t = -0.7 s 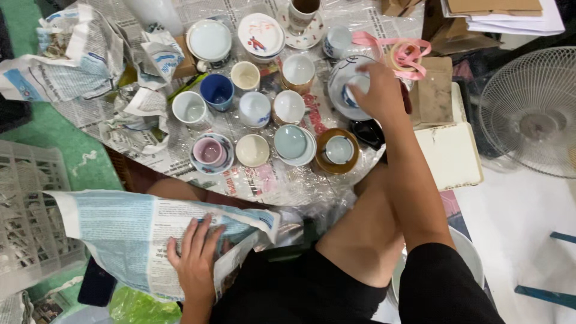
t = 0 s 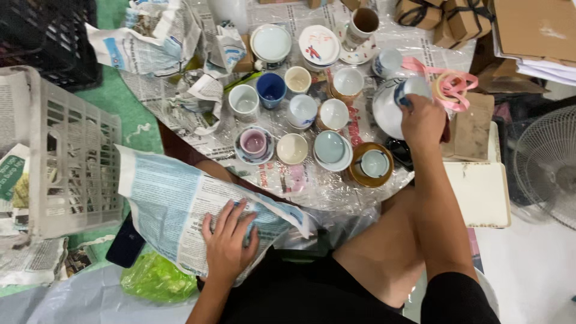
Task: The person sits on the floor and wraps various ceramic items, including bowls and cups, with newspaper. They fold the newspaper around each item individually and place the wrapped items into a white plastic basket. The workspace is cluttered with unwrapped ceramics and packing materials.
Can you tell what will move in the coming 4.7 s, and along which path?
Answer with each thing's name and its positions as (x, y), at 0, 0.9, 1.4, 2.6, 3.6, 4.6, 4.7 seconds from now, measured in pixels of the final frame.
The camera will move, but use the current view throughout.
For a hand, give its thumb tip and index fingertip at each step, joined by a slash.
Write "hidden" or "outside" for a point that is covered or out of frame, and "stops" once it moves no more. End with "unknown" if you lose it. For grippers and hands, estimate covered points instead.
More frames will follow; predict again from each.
small blue-and-white ceramic cup: (415, 92) (272, 33) (263, 31) stops
large white bowl with blue motif: (392, 108) (392, 108) (392, 108) (422, 102) (216, 231) stops
blue-and-white newspaper sheet: (198, 212) (197, 203) (189, 202) (197, 210) (160, 207) (162, 225) (155, 212)
left hand: (255, 229)/(253, 213) (256, 228)/(254, 213) (250, 228)/(248, 215) (252, 229)/(251, 218) (268, 276)/(265, 261) (136, 217)/(132, 208) (135, 232)/(135, 223)
right hand: (401, 106)/(404, 98) (279, 51)/(270, 47) (367, 73)/(361, 62) (411, 123)/(411, 118) (258, 256)/(236, 256) (269, 233)/(250, 232) (269, 233)/(250, 232)

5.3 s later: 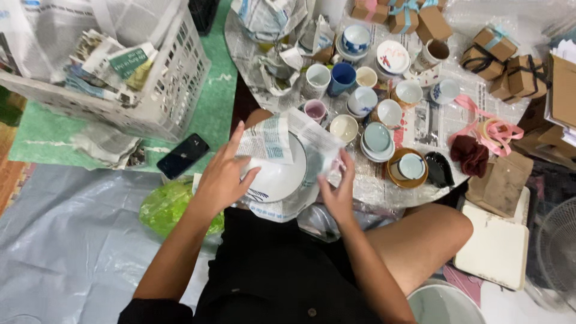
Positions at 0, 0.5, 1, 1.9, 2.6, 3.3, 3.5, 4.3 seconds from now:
large white bowl with blue motif: (275, 173) (274, 169) (255, 165) hidden (243, 185) (247, 177) (246, 176) hidden
blue-and-white newspaper sheet: (288, 144) (299, 145) (275, 144) (256, 160) (262, 178) (251, 160) (251, 156) (254, 160)
left hand: (256, 171)/(248, 164) (255, 164)/(247, 156) (246, 158)/(245, 145) (260, 142)/(271, 107) (261, 148)/(260, 148) (226, 198)/(222, 193) (238, 206)/(226, 207) (274, 228)/(260, 178)
right hand: (317, 178)/(334, 157) (327, 170)/(323, 164) (277, 189)/(272, 170) (261, 185)/(272, 172) (276, 145)/(284, 122) (270, 131)/(273, 124) (270, 130)/(273, 123) (276, 132)/(276, 124)

